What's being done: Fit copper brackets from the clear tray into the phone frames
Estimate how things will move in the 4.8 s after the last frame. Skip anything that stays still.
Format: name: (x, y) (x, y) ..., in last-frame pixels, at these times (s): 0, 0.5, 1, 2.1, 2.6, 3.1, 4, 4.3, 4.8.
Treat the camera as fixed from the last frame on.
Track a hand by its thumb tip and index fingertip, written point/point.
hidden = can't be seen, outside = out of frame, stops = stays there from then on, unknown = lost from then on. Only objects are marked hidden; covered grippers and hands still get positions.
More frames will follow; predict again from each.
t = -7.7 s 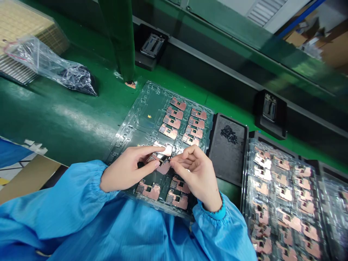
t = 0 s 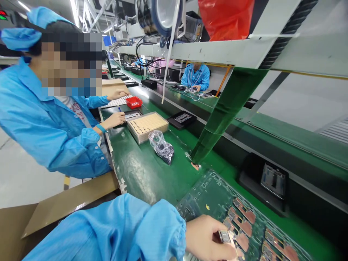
copper bracket: (228, 243) (228, 244) outside outside outside outside outside outside outside
left hand: (240, 260)/(230, 257) outside/(229, 258) outside outside outside outside outside outside outside

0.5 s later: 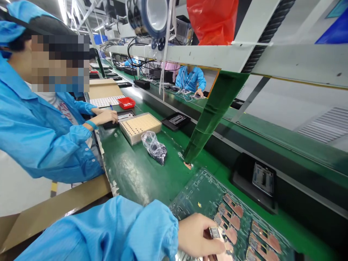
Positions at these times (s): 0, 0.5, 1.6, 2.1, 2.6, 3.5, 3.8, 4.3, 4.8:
copper bracket: (219, 239) outside outside outside outside outside outside outside outside
left hand: (232, 255)/(219, 253) outside outside outside outside outside outside outside outside

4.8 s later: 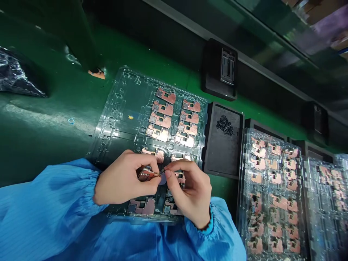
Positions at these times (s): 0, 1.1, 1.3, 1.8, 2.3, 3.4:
left hand: (157, 176)/(153, 181) (158, 179)/(153, 183) (157, 175)/(152, 179) (162, 170)/(153, 173) (159, 174)/(154, 176) (158, 183)/(153, 182)
right hand: (168, 171)/(169, 171) (170, 173)/(170, 169) (168, 175)/(163, 170) (184, 165)/(186, 158) (170, 170)/(175, 169) (170, 173)/(174, 166)

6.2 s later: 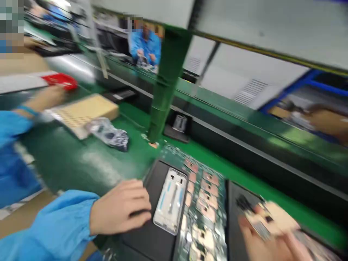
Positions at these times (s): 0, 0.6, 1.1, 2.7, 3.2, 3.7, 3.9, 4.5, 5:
copper bracket: (270, 220) (197, 166) (178, 176) hidden hidden hidden hidden hidden hidden
black tray with phone frame: (159, 207) (165, 204) (166, 192) (164, 211) (215, 183) (253, 162) (253, 163) (256, 175) (256, 175)
black tray with phone frame: (178, 125) (178, 125) (178, 125) (178, 125) (178, 125) (178, 125) (178, 125) (213, 149) (201, 185)
left hand: (150, 213)/(151, 211) (179, 197)/(181, 183) (171, 213)/(185, 221) (152, 186)/(152, 172) unknown
right hand: (281, 215)/(266, 202) (203, 168)/(200, 166) (179, 183)/(176, 177) (225, 217)/(210, 202) (262, 243)/(256, 235) (254, 221)/(252, 228) (252, 221)/(252, 228) (257, 230)/(255, 232) (257, 227)/(257, 224)

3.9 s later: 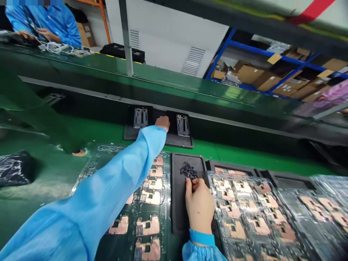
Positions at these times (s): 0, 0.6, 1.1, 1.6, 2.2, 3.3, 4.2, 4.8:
copper bracket: (119, 225) (119, 225) (119, 225) (111, 246) outside (115, 244) (119, 237) (145, 173)
black tray with phone frame: (178, 129) (182, 140) stops
black tray with phone frame: (138, 123) (142, 128) (122, 172) (97, 187) (92, 189) stops
left hand: (172, 126)/(169, 125) (145, 141)/(137, 145) (103, 225)/(100, 214) (70, 260)/(75, 249) outside/(105, 259) (103, 238)/(114, 229) (104, 234)/(111, 228) (104, 177)/(106, 181)
right hand: (190, 179)/(191, 185) (194, 185)/(193, 186) (187, 186)/(188, 183) (163, 203)/(163, 201) (126, 247)/(129, 231) (107, 252)/(120, 237) (112, 239)/(123, 235) (120, 190)/(133, 172)

